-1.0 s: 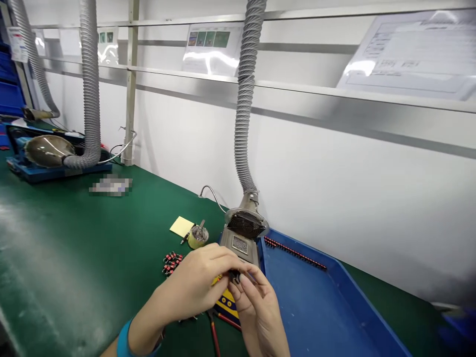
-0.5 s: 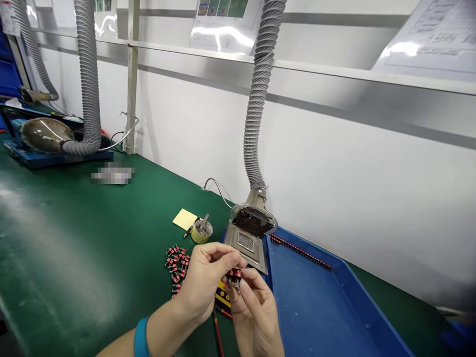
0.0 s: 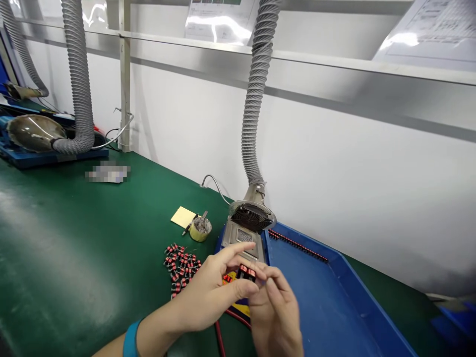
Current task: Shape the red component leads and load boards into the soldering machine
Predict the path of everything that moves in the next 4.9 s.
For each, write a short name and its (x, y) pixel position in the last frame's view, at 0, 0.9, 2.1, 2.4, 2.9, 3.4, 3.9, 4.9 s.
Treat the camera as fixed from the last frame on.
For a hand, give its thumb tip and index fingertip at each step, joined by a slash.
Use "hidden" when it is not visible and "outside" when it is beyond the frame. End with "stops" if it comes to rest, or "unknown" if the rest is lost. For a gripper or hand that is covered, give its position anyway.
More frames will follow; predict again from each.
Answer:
small bunch of red and black leaded components: (247, 273) (244, 290) (225, 278) hidden hidden hidden hidden hidden
left hand: (258, 285)/(257, 246) (256, 311)/(266, 270) (248, 279)/(246, 293) (245, 289)/(248, 304) (248, 291)/(250, 308) (248, 291)/(252, 311) (249, 291)/(250, 310) (250, 295)/(252, 309)
right hand: (265, 278)/(261, 270) (259, 282)/(254, 294) (252, 298)/(248, 296) (254, 289)/(249, 302) (256, 289)/(252, 313) (259, 290)/(252, 311) (260, 293)/(252, 305) (261, 288)/(254, 317)

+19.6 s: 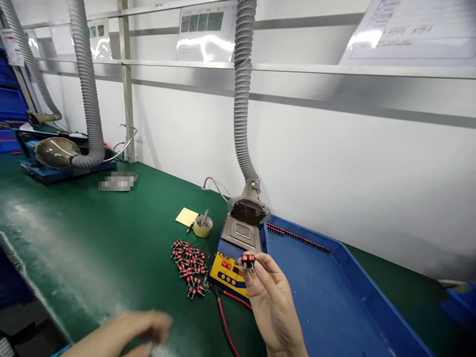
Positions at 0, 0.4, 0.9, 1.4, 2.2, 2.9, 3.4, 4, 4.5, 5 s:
small bunch of red and black leaded components: (248, 262) (253, 259) (251, 279) (247, 272) (239, 263) (232, 259) hidden hidden hidden hidden
left hand: (166, 323)/(180, 298) (266, 265)/(267, 238) (260, 302)/(274, 262) (258, 294)/(265, 251) (257, 264)/(260, 266) (251, 259)/(251, 272) (248, 265)/(252, 281) (247, 262)/(252, 276) (248, 266)/(252, 282) (250, 267)/(253, 282)
right hand: (254, 260)/(254, 257) (267, 264)/(265, 255) (264, 261)/(260, 277) (256, 267)/(251, 277) (260, 262)/(254, 267) (255, 271)/(254, 282) (273, 263)/(265, 292) (271, 264)/(264, 287) (274, 263)/(264, 290) (262, 265)/(259, 286)

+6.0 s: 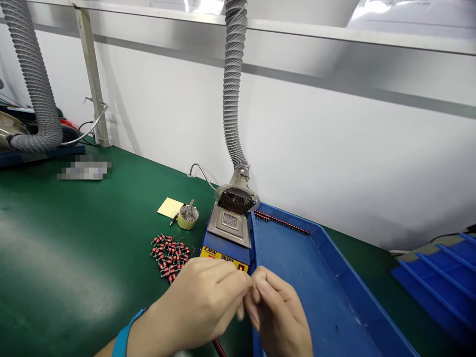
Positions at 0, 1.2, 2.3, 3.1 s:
left hand: (241, 283)/(244, 303) (241, 276)/(247, 274) (211, 231)/(212, 225) (219, 248)/(221, 241)
right hand: (258, 273)/(253, 312) (276, 279)/(270, 292) (222, 268)/(222, 264) (221, 267)/(223, 264)

